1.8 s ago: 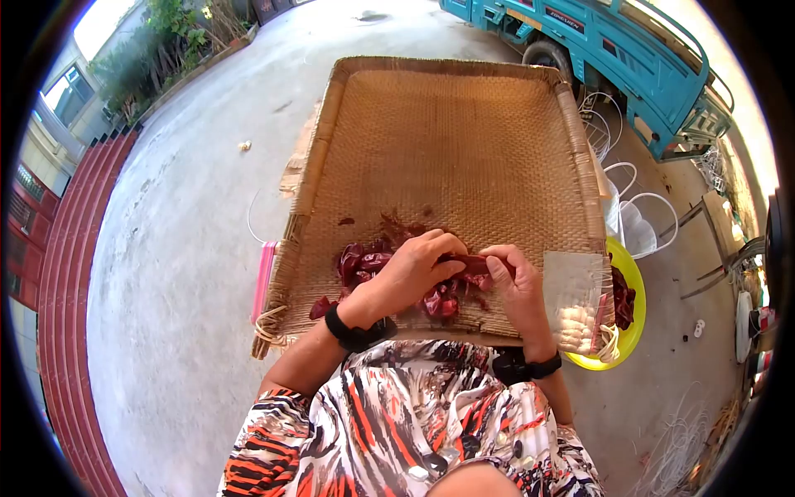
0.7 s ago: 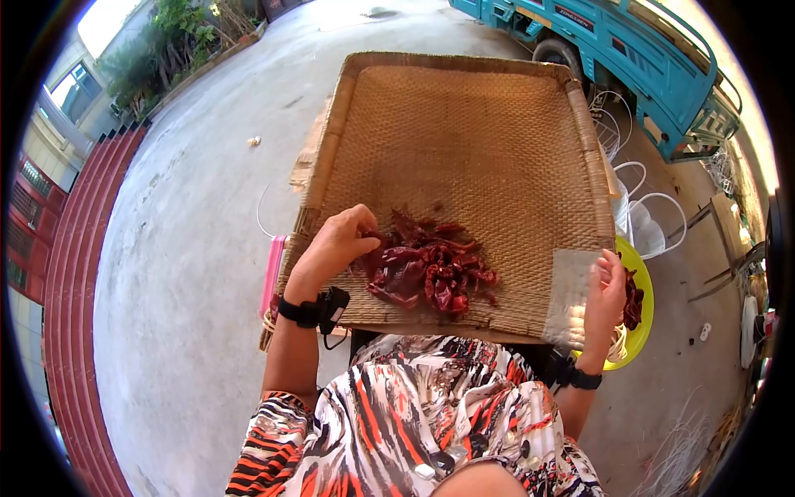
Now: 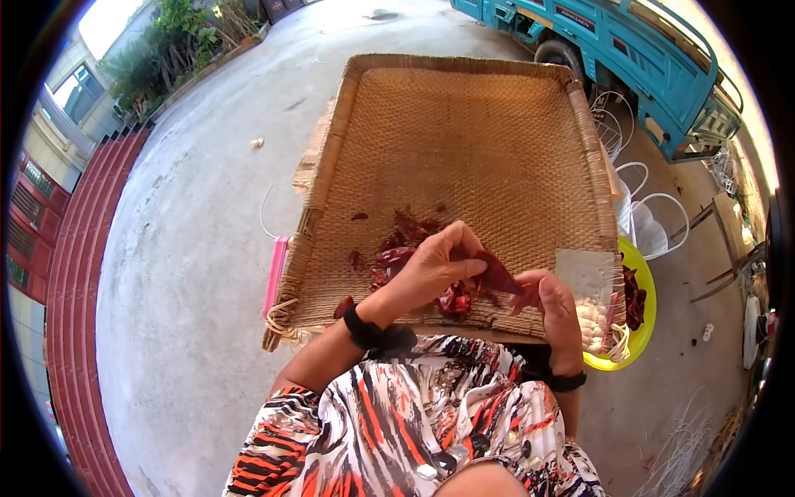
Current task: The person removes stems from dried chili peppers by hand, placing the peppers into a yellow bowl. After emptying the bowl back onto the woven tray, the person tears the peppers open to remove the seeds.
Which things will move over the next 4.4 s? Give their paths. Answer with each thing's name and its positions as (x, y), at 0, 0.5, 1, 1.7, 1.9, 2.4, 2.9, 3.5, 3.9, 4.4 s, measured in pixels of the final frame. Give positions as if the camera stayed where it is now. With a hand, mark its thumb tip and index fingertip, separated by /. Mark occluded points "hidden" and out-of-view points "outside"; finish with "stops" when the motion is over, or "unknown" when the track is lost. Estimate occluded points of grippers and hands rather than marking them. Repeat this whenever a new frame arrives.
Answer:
dried red chili pepper: (499, 275) (581, 212) hidden hidden hidden hidden hidden hidden hidden hidden
dried red chili pepper: hidden hidden (426, 238) (517, 237) (619, 235) hidden hidden hidden hidden hidden
dried red chili pepper: hidden hidden hidden hidden hidden hidden (486, 267) (628, 271) hidden hidden
dried red chili pepper: hidden hidden hidden hidden hidden hidden hidden hidden (457, 264) (498, 288)
left hand: (484, 266)/(478, 255) (408, 253)/(405, 235) (428, 254)/(424, 234) (435, 243)/(431, 222) (358, 252)/(351, 236) (390, 256)/(385, 243) (469, 264)/(464, 255) (451, 307)/(458, 292) (464, 267)/(465, 259) (487, 271)/(488, 273)
right hand: (525, 289)/(519, 280) (587, 243)/(580, 237) (591, 248)/(578, 237) (545, 246)/(537, 243) (620, 262)/(613, 255) (568, 254)/(556, 247) (504, 263)/(498, 266) (635, 274)/(626, 261) (520, 284)/(515, 272) (506, 297)/(497, 298)

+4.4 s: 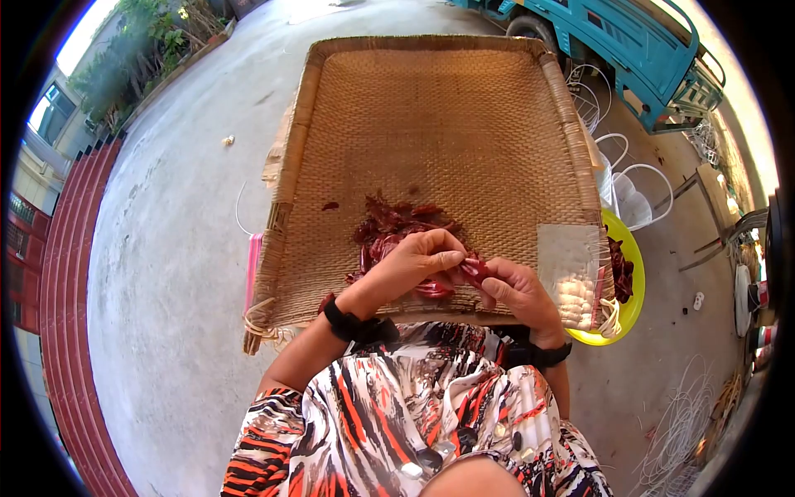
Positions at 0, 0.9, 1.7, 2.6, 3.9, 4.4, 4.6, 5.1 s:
dried red chili pepper: hidden (434, 242) (576, 206) hidden hidden hidden hidden hidden
dried red chili pepper: hidden hidden hidden hidden hidden (439, 243) (547, 212) hidden
left hand: (462, 253)/(464, 255) (459, 255)/(445, 240) (415, 276)/(423, 258) (433, 255)/(433, 244) (410, 247)/(401, 234) (420, 241)/(416, 223) (381, 235)/(371, 214) (391, 253)/(383, 242)
right hand: (485, 279)/(476, 281) (502, 266)/(493, 247) (576, 220)/(568, 214) (452, 240)/(448, 240) (451, 255)/(445, 246) (446, 259)/(441, 250) (549, 226)/(540, 221) (552, 229)/(542, 221)

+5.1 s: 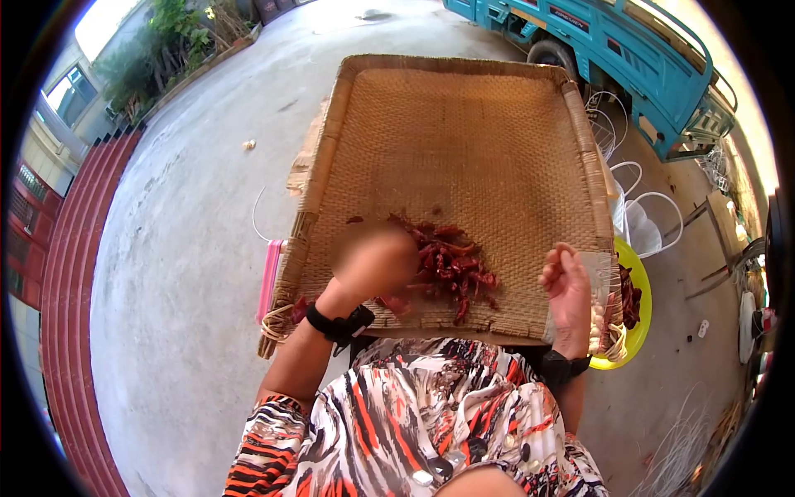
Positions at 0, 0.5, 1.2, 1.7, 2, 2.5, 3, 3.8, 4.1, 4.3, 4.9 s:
dried red chili pepper: hidden hidden hidden (457, 242) (459, 251) (480, 250) (641, 276) hidden hidden hidden hidden
thin orange-red chili pepper: hidden hidden hidden hidden hidden hidden hidden (476, 253) (607, 234) hidden hidden
dried red chili pepper: hidden hidden hidden hidden hidden hidden hidden hidden hidden (456, 250) (477, 259)
left hand: (412, 269)/(404, 258) (459, 293)/(462, 285) (395, 241)/(405, 226) (451, 262)/(444, 249) (460, 267)/(456, 252) (457, 255)/(458, 239) (437, 239)/(444, 226) (456, 253)/(452, 244) (450, 248)/(447, 239) (460, 252)/(462, 249) (469, 257)/(468, 254)
right hand: (567, 253)/(558, 246) (485, 268)/(480, 270) (598, 261)/(591, 251) (504, 255)/(498, 246) (466, 255)/(460, 246) (501, 248)/(496, 244) (641, 275)/(635, 261) (502, 263)/(501, 261) (617, 253)/(622, 248) (592, 255)/(603, 243) (487, 263)/(485, 253)

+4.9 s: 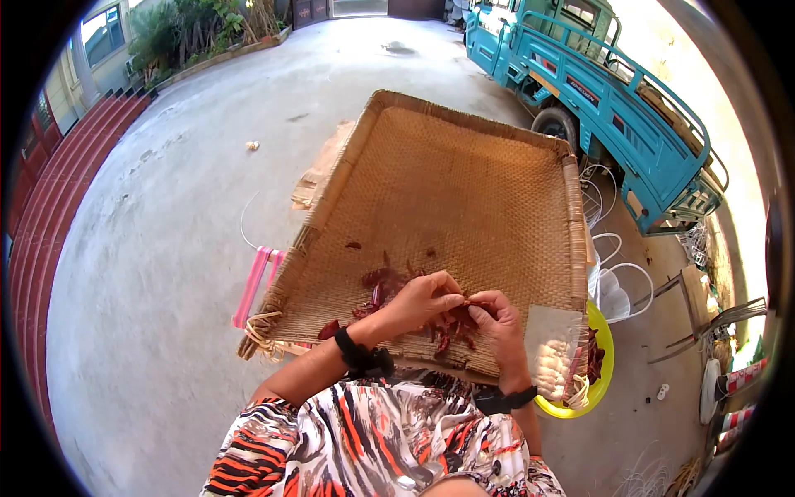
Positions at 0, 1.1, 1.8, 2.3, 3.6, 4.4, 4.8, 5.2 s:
dried red chili pepper: hidden hidden hidden hidden hidden (469, 310) (596, 318) hidden
dried red chili pepper: hidden hidden hidden hidden hidden hidden (457, 303) (480, 314)
left hand: (459, 298)/(457, 296) (422, 303)/(419, 296) (453, 329)/(451, 322) (454, 320)/(456, 312) (450, 301)/(452, 299) (465, 298)/(464, 295) (449, 312)/(450, 293) (472, 317)/(471, 308)
right hand: (473, 306)/(473, 297) (494, 338)/(493, 329) (463, 332)/(462, 324) (602, 326)/(611, 321) (593, 326)/(598, 320) (471, 329)/(471, 323) (598, 326)/(591, 319) (498, 317)/(498, 308)

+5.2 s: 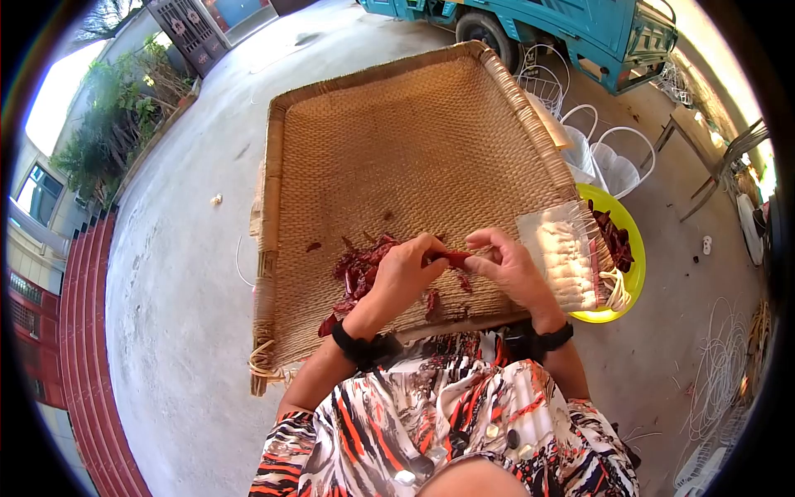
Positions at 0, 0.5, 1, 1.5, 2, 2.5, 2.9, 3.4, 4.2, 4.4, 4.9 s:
dried red chili pepper: (452, 257) (524, 211) hidden hidden hidden hidden hidden hidden hidden hidden hidden
dried red chili pepper: (461, 264) (461, 264) (461, 261) (461, 258) (482, 249) (603, 221) hidden hidden hidden hidden hidden
dried red chili pepper: (432, 302) (432, 302) (432, 302) (432, 302) (432, 302) (445, 292) (450, 277) hidden hidden hidden hidden
small red chili piece: (465, 283) (465, 283) (465, 283) (465, 283) (465, 283) (465, 283) (465, 283) (465, 283) (468, 280) (476, 270) (529, 247)
small dark chili piece: (313, 246) (313, 246) (313, 246) (313, 246) (313, 246) (313, 246) (313, 246) (313, 246) (319, 242) (321, 241) (446, 259)
left hand: (444, 265)/(440, 255) (453, 260)/(453, 244) (457, 264)/(459, 255) (457, 259)/(457, 253) (450, 264)/(454, 247) (433, 296)/(436, 286) (450, 288)/(449, 279) (367, 243)/(367, 233) (323, 250)/(313, 246) (324, 250)/(318, 247) (445, 267)/(443, 257)
right hand: (472, 252)/(469, 242) (536, 219)/(531, 212) (485, 249)/(482, 242) (470, 259)/(467, 252) (491, 248)/(491, 237) (595, 216)/(604, 206) (461, 284)/(454, 271) (569, 221)/(567, 213) (471, 288)/(470, 276) (472, 282)/(472, 273) (447, 283)/(448, 276)

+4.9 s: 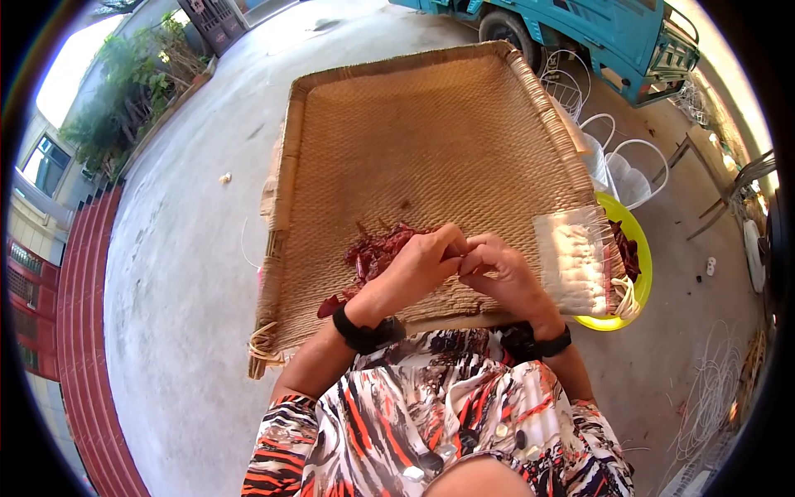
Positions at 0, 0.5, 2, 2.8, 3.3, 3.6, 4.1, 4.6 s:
small red chili piece: (546, 247) (599, 227) hidden hidden hidden hidden hidden hidden
small orange-red chili pepper: hidden hidden (508, 245) (573, 237) stops
dried red chili pepper: hidden hidden hidden hidden (441, 238) (448, 250) (572, 192) hidden
left hand: (463, 260)/(461, 250) (438, 239)/(439, 223) (458, 247)/(456, 231) (396, 264)/(397, 245) (421, 251)/(421, 243) (438, 263)/(443, 250) (432, 254)/(435, 244) (463, 251)/(464, 242)
right hand: (464, 277)/(466, 269) (584, 219)/(587, 214) (519, 239)/(520, 229) (524, 238)/(528, 224) (455, 254)/(454, 237) (460, 243)/(455, 247) (586, 212)/(567, 211) (477, 263)/(476, 253)

